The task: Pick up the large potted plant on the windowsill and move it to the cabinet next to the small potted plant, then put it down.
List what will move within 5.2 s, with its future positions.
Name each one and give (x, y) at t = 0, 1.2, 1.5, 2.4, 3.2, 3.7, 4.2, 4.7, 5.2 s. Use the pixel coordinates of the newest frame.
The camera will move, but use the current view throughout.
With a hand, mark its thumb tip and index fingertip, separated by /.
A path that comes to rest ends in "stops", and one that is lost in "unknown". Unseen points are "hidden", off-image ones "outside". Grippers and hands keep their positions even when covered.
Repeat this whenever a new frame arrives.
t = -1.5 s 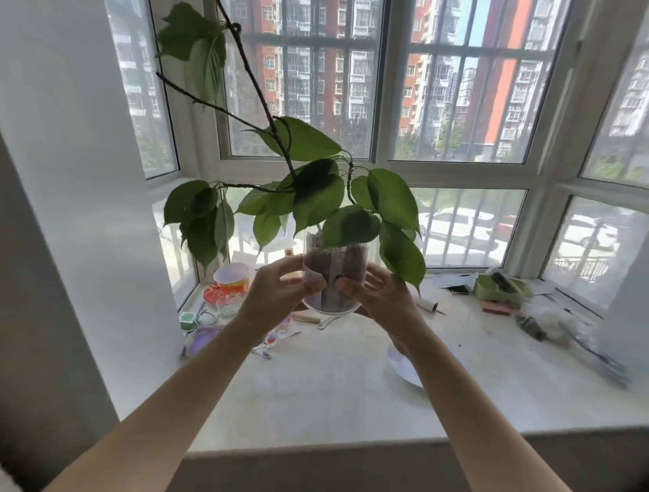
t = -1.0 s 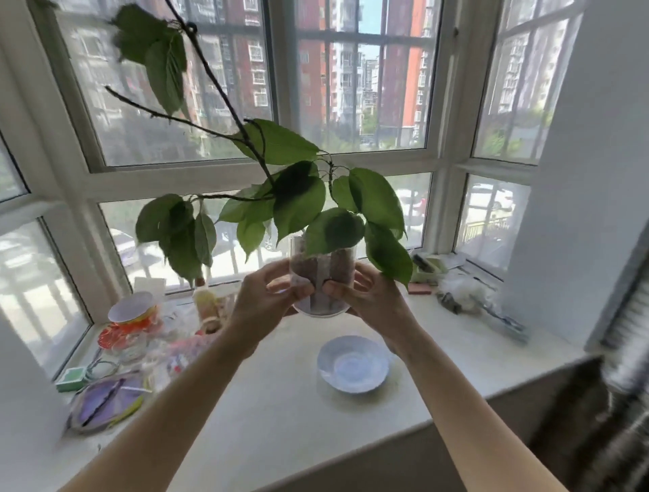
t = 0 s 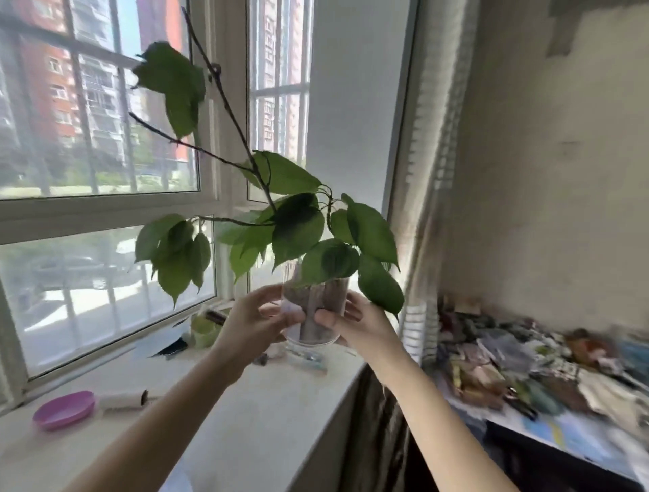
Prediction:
large leafy plant in a clear pot: (313, 296) outside outside hidden hidden hidden hidden hidden hidden
left hand: (304, 315)/(298, 288) outside outside unknown
right hand: (314, 315)/(321, 295) outside outside unknown

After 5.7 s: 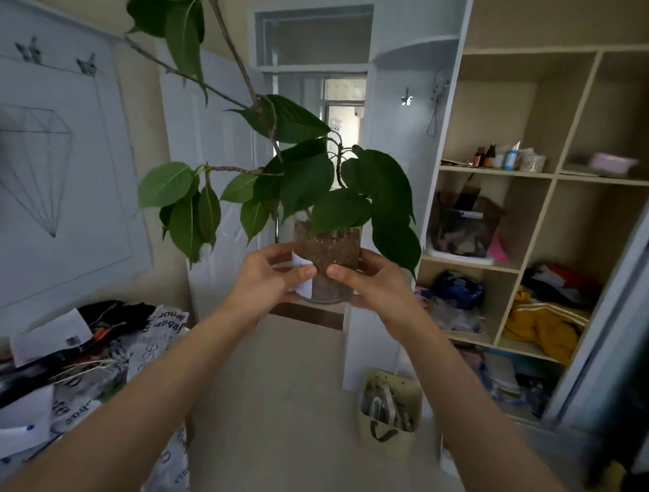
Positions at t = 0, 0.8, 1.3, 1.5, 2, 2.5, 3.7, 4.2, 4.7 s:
large leafy plant in a clear pot: (327, 254) (310, 213) (317, 197) (315, 195) (309, 185) (319, 180) (320, 174) (335, 172) (354, 172)
left hand: (314, 265)/(301, 245) (301, 218)/(296, 209) (310, 203)/(305, 195) (310, 200)/(306, 191) (304, 191)/(303, 186) (315, 184)/(314, 178) (316, 176)/(316, 173) (330, 173)/(331, 170) (350, 175)/(353, 172)
right hand: (326, 261)/(339, 245) (308, 213)/(319, 209) (317, 198)/(324, 194) (315, 197)/(322, 193) (306, 184)/(314, 182) (319, 180)/(326, 179) (317, 173)/(324, 173) (333, 172)/(339, 170) (350, 172)/(357, 170)

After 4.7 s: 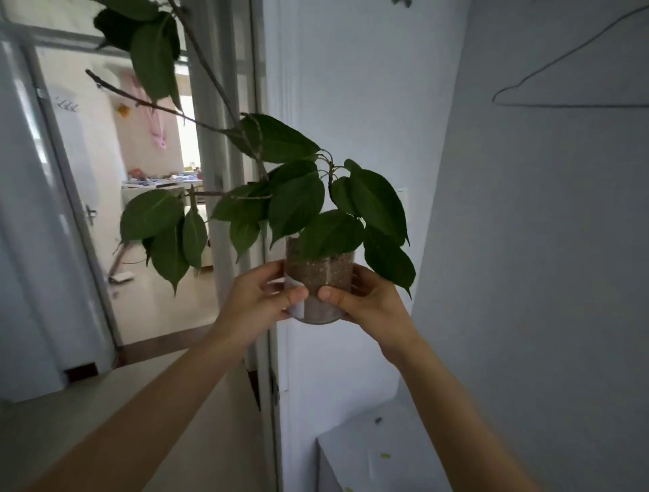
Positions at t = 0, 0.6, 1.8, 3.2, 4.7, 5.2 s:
large leafy plant in a clear pot: (318, 275) (389, 266) (469, 292) (433, 397) (405, 466) (404, 469)
left hand: (304, 290)/(299, 265) (373, 271)/(375, 253) (449, 295)/(462, 275) (421, 396)/(429, 377) (396, 468)/(403, 448) (394, 471)/(401, 451)
right hand: (319, 287)/(335, 266) (381, 272)/(416, 259) (456, 300)/(489, 290) (427, 406)/(448, 399) (399, 478)/(415, 468) (400, 481)/(418, 473)

